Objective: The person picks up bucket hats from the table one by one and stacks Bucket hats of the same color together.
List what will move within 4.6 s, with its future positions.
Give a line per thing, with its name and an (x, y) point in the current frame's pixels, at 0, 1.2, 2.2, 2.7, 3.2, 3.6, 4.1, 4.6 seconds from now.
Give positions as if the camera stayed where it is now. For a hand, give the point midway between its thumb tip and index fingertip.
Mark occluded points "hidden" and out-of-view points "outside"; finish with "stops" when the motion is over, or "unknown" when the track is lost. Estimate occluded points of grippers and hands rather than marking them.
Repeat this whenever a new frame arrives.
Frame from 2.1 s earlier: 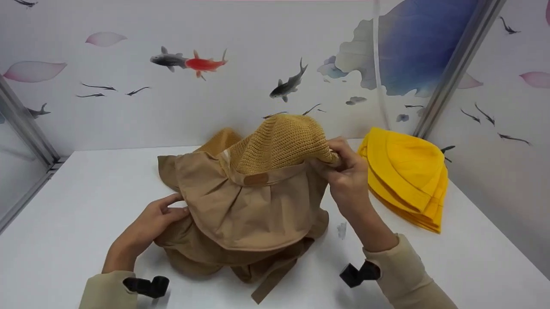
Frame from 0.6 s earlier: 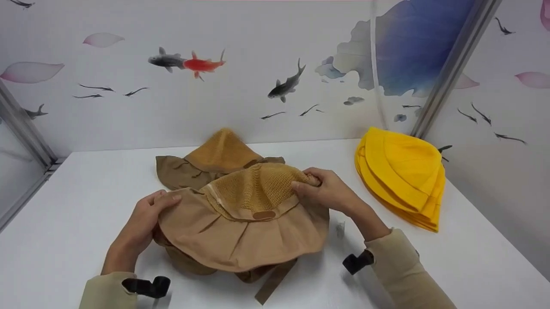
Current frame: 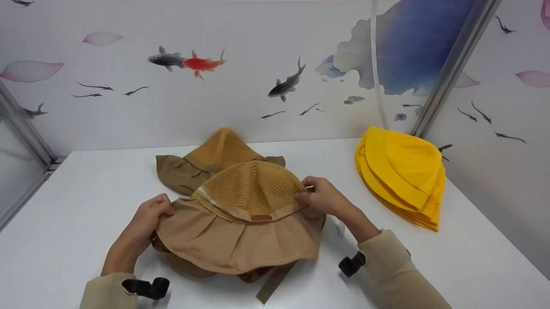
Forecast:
tan bucket hat with woven straw crown: (244, 220) (258, 221) stops
olive-brown bucket hat with orange knit crown: (219, 160) (219, 160) (219, 160) (219, 160) (224, 157) (218, 156) (204, 148) (198, 131)
left hand: (177, 210) (194, 200) (155, 170) (162, 170) (175, 173) (178, 173) (161, 157) (165, 141)
right hand: (300, 195) (304, 209) stops

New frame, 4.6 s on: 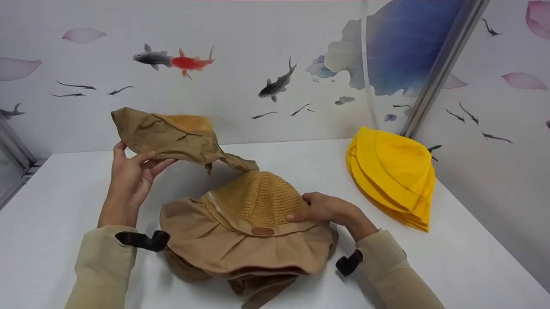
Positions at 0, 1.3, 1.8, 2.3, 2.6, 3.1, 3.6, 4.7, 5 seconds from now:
olive-brown bucket hat with orange knit crown: (179, 140) (212, 142) (236, 169) (242, 199) (242, 207) (249, 221) (248, 212) stops
left hand: (151, 143) (179, 140) (194, 157) (194, 187) (186, 177) (184, 196) (188, 210) (193, 223) (190, 220)
right hand: (295, 210) (294, 208) (300, 198) (298, 203) (298, 207) (299, 199) (302, 200) (307, 200) (306, 203)

